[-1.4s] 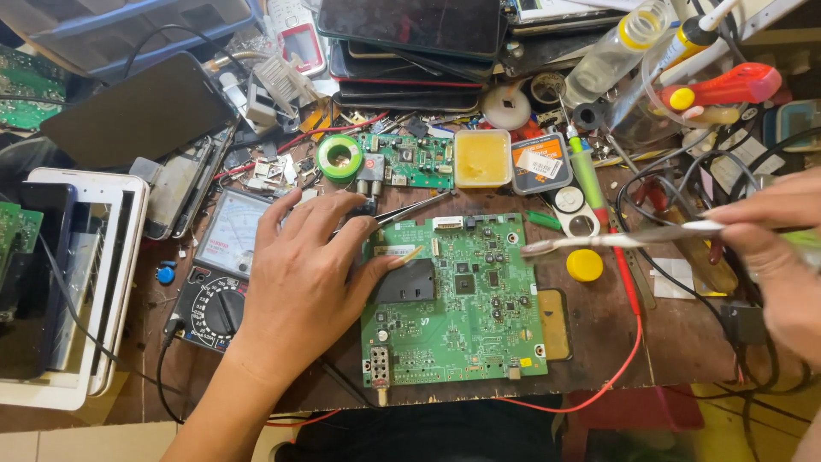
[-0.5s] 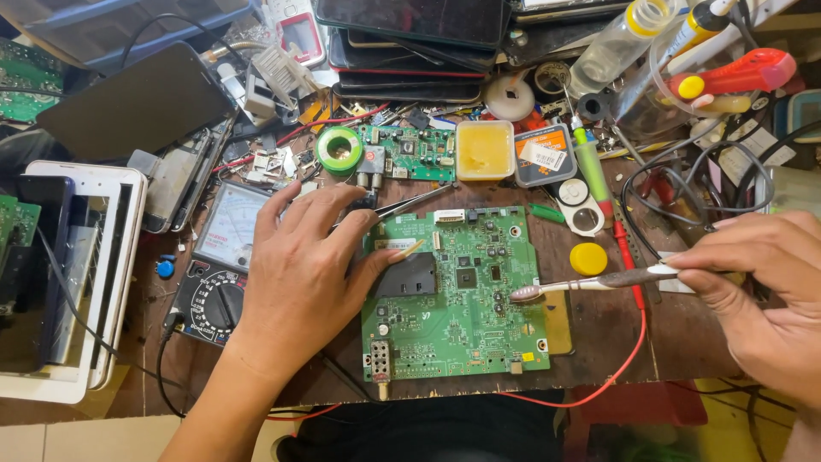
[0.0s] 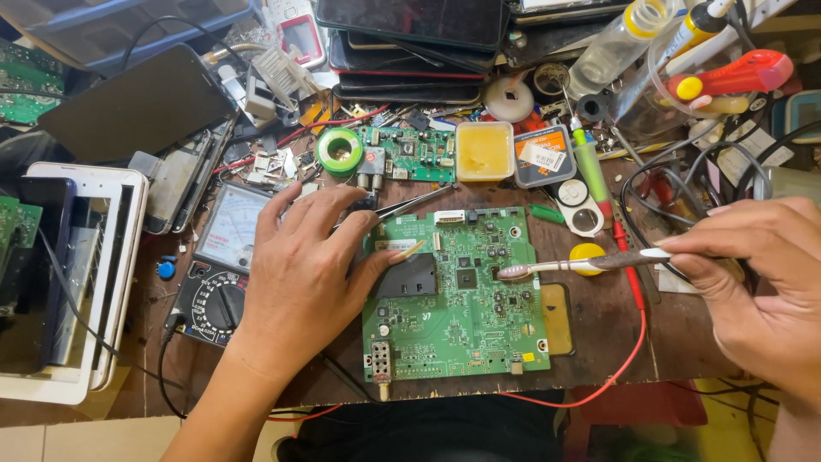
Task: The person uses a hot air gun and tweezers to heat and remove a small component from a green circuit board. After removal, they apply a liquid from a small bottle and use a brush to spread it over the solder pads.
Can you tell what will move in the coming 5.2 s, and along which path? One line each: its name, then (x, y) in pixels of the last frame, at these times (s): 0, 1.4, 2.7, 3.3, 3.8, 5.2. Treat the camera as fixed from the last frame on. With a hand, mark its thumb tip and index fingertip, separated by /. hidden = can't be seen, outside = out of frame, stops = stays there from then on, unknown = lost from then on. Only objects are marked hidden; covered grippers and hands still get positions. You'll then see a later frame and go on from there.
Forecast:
white and grey toothbrush: (613, 261) (604, 232) (614, 225) (604, 248) (605, 260) (613, 250)
right hand: (676, 252)/(672, 241) (650, 221)/(649, 219) (676, 219)/(680, 214) (660, 244)/(660, 234) (674, 251)/(672, 244) (663, 247)/(666, 240)

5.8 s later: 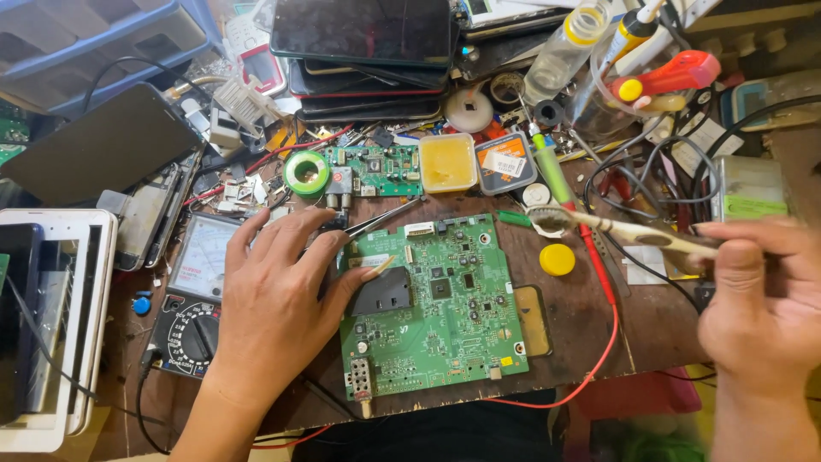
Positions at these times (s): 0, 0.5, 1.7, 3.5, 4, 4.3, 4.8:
white and grey toothbrush: (635, 234) (671, 231) (619, 251) stops
yellow bottle cap: (557, 259) (557, 259) (599, 186) hidden hidden (591, 23) (591, 23)
left hand: (369, 265)/(340, 242) (369, 269)/(338, 245) (372, 270)/(340, 245) (566, 67)/outside (574, 70)/outside (569, 117)/(556, 27) (361, 274)/(345, 224)
right hand: (737, 243)/(718, 233) (709, 259)/(716, 240) (592, 209)/(588, 165) unknown

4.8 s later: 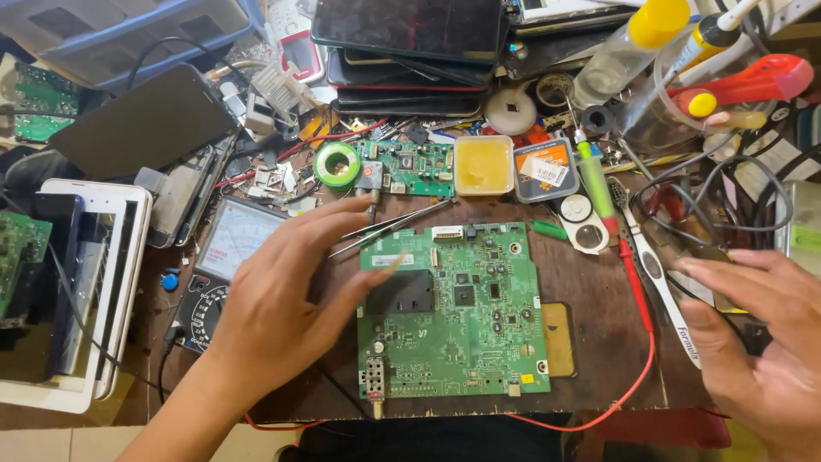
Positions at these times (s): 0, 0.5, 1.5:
left hand: (382, 275)/(370, 222) (329, 258)/(355, 242) (340, 260)/(373, 241)
right hand: (690, 301)/(701, 270) (692, 316)/(688, 296) (702, 305)/(703, 289)

